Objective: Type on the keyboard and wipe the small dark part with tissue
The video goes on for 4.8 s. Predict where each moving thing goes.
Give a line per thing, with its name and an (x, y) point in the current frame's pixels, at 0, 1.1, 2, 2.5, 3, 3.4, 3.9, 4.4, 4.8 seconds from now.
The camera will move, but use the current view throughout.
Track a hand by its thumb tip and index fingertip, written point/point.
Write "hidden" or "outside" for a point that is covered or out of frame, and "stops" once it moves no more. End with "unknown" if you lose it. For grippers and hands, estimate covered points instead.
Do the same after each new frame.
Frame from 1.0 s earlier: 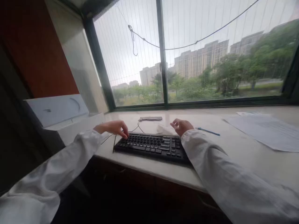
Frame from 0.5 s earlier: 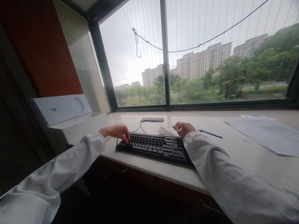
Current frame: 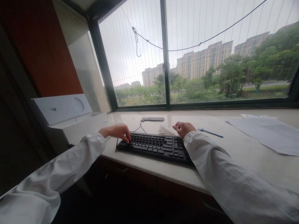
white tissue: (167, 131) (167, 131) (167, 131) (167, 131) (167, 131) (167, 131) (168, 130) (174, 126) (172, 125)
left hand: (129, 143)/(130, 141) (129, 144)/(127, 135) (130, 146)/(125, 136) (131, 129)/(125, 122) (143, 121)/(138, 121) (148, 120)/(141, 122) (152, 114)/(150, 112) (176, 128)/(175, 122) (175, 129)/(175, 118)
right hand: (173, 127)/(175, 129) (173, 127)/(175, 129) (175, 128)/(176, 130) (174, 127)/(176, 128) (175, 133)/(175, 134) (173, 134)/(176, 134) (174, 128)/(175, 129) (173, 119)/(173, 119) (172, 124)/(176, 121)

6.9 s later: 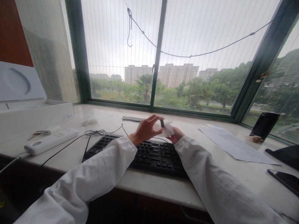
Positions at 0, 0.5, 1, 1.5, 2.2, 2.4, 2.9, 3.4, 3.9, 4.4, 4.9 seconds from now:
white tissue: (169, 129) (168, 128) (164, 128) (163, 130) (166, 124) (169, 122) (162, 127) (162, 128) (162, 127) (166, 123) (162, 137)
left hand: (163, 129)/(164, 120) (162, 129)/(163, 120) (162, 132)/(166, 123) (163, 132)/(167, 122) (163, 127)/(162, 120) (162, 126)/(161, 119) (161, 126)/(161, 121) (161, 126)/(162, 121) (161, 126)/(161, 120) (158, 121)/(156, 117) (159, 121)/(156, 122)
right hand: (164, 127)/(163, 127) (163, 123)/(161, 124) (162, 125)/(161, 125) (158, 127)/(158, 126) (162, 126)/(162, 120) (167, 124)/(167, 120) (162, 127)/(160, 122) (162, 126)/(159, 127) (161, 124)/(160, 124) (167, 121)/(168, 120) (160, 126)/(160, 120)

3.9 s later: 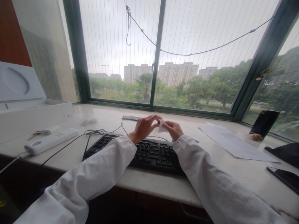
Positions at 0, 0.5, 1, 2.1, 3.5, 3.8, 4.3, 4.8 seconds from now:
white tissue: (162, 126) (166, 122) (160, 135) stops
left hand: (160, 125)/(161, 120) (158, 120)/(156, 116) (159, 120)/(156, 121) (112, 139)/(115, 136) (95, 148)/(100, 145) (97, 147)/(99, 145) (98, 146)/(97, 136) (99, 150)/(97, 137)
right hand: (161, 123)/(160, 123) (167, 120)/(168, 119) (160, 125)/(160, 120) (162, 128)/(160, 128) (162, 131)/(160, 131) stops

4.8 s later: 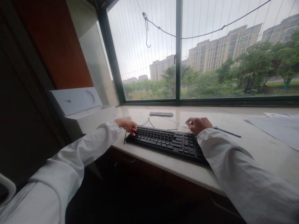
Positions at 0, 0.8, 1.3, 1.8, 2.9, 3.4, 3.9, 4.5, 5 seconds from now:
white tissue: (183, 128) (183, 128) (183, 128) (183, 128) (183, 128) (186, 124) (186, 120) (181, 121) (181, 120)
left hand: (134, 137)/(132, 129) (135, 136)/(132, 127) (133, 136)/(132, 126) (148, 113)/(144, 113) (151, 112)/(149, 112) (179, 115)/(179, 113) (178, 120)/(180, 116) (183, 122)/(183, 120) (183, 121)/(184, 117)
right hand: (188, 123)/(186, 123) (188, 123)/(186, 123) (187, 123)/(186, 124) (188, 121)/(187, 122) (183, 129)/(185, 128) (186, 122)/(187, 123) (186, 116)/(188, 118) (181, 119)/(180, 121) (181, 118)/(178, 118)

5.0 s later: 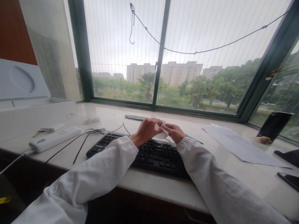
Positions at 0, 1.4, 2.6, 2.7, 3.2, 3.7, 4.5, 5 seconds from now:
left hand: (164, 129)/(164, 125) (161, 128)/(163, 121) (164, 127)/(164, 121) (164, 127)/(164, 121) (162, 127)/(161, 121) (165, 126)/(163, 122) (165, 133)/(164, 130) (160, 127)/(159, 121)
right hand: (162, 126)/(158, 126) (164, 123)/(163, 126) (165, 124)/(165, 123) (166, 123)/(164, 123) (162, 125)/(162, 125) (167, 123)/(167, 125) (163, 127)/(163, 130) (167, 126)/(168, 125)

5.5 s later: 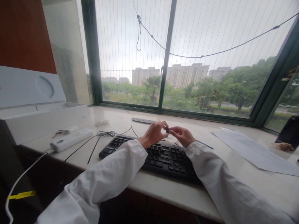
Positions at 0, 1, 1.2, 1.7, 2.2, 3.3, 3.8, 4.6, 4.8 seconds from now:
small black keycap: (167, 130) (169, 132) (169, 132) (151, 125) (116, 136) hidden hidden hidden hidden
left hand: (168, 133)/(168, 128) (170, 134)/(171, 131) (170, 134)/(170, 132) (153, 127)/(152, 126) (118, 138)/(117, 137) (113, 146)/(117, 142) (113, 146)/(117, 142) (112, 146)/(116, 144) (113, 146)/(116, 144)
right hand: (169, 131)/(169, 130) (170, 130)/(171, 130) (170, 130)/(171, 130) (176, 132)/(175, 133) (175, 134)/(173, 134) (175, 136)/(173, 136) stops

